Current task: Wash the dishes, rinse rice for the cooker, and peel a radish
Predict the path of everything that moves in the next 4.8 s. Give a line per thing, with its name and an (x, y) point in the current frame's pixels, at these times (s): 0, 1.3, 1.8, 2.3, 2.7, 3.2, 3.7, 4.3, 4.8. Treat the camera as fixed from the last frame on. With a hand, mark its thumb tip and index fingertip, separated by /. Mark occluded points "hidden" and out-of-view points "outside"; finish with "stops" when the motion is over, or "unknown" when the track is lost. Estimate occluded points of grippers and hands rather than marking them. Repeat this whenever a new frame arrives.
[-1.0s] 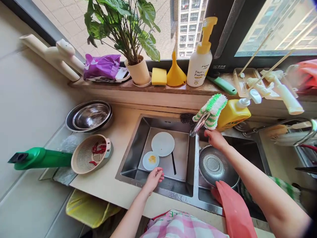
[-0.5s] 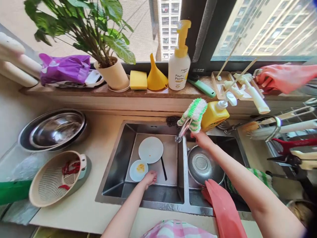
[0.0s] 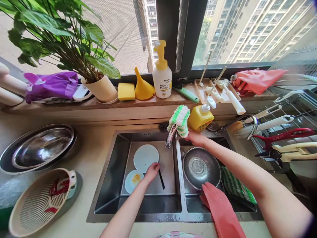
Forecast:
black chopsticks: (161, 178) (162, 180) (162, 177) (161, 175) (158, 169) (164, 170) (170, 170) (161, 178) (162, 184)
green and white striped dishcloth: (238, 186) (238, 186) (247, 171) (247, 181) (255, 197) (242, 206) (170, 161) (164, 169) hidden
right hand: (190, 140)/(188, 143) (227, 180)/(226, 177) (243, 191)/(244, 186) (245, 183)/(244, 184) (248, 180)/(245, 180) (224, 167)/(221, 167) (168, 148)/(172, 151) (165, 156)/(168, 157) unknown

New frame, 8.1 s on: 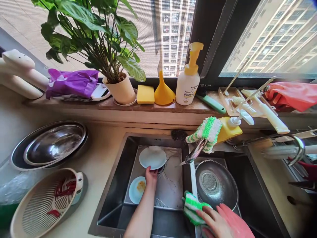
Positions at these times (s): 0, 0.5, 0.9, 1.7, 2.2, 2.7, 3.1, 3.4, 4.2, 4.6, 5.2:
large white plate: (153, 157) (167, 170) (177, 178) (167, 173) (166, 172) (168, 173) (173, 174) (173, 177) (166, 169) (162, 171) (171, 170)
green and white striped dishcloth: (195, 208) (189, 196) (172, 159) (175, 166) (172, 166) (170, 155) (163, 175) (174, 154) (163, 180) (175, 171) (187, 162)
left hand: (151, 166)/(150, 164) (162, 175)/(155, 166) (172, 180)/(164, 162) (161, 180)/(146, 165) (159, 180)/(144, 165) (164, 186)/(151, 167) (167, 190)/(156, 168) (167, 190)/(156, 170) (156, 177)/(151, 168) (153, 183)/(149, 171) (182, 190)/(182, 169)
right hand: (206, 227)/(195, 211) (192, 188)/(188, 188) (177, 166)/(173, 157) (178, 177)/(172, 171) (174, 176)/(168, 170) (175, 165)/(168, 156) (168, 183)/(160, 180) (177, 159)/(172, 153) (170, 190)/(164, 188) unknown

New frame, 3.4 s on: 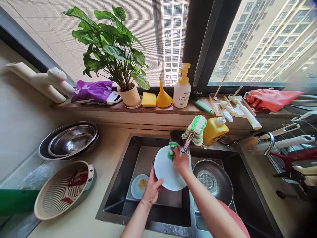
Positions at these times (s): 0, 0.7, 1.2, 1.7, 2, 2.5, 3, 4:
large white plate: (171, 169) (165, 162) (162, 165) (169, 162) (173, 168) (172, 173) (162, 162) (167, 179)
green and white striped dishcloth: (173, 151) (163, 172) (173, 165) (183, 157) (170, 159) (164, 160) (167, 167) hidden
left hand: (165, 178)/(157, 164) (156, 168)/(152, 162) (153, 174)/(150, 166) (178, 181)/(179, 164) (174, 172)/(173, 164) (172, 177)/(171, 170) (163, 173)/(160, 162) (154, 182)/(156, 171)
right hand: (175, 155)/(170, 151) (168, 180)/(164, 179) unknown

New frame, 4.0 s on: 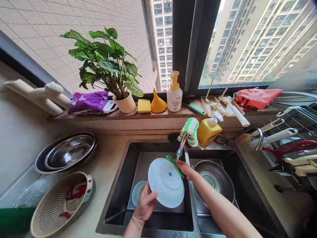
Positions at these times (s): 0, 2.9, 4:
large white plate: (166, 182) (166, 175) (168, 171)
green and white striped dishcloth: hidden (177, 159) (192, 175)
left hand: (153, 186)/(155, 176) (159, 175)/(156, 167) (155, 173)/(156, 169)

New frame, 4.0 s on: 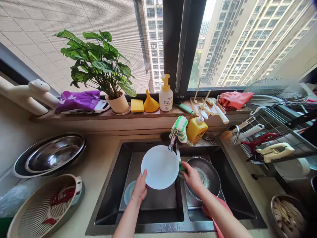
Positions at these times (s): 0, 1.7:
large white plate: (160, 167) (187, 170)
green and white striped dishcloth: (182, 170) (186, 201)
left hand: (148, 170)/(149, 167) (174, 164)/(174, 164)
right hand: (185, 172)/(180, 163) (207, 189)/(203, 180)

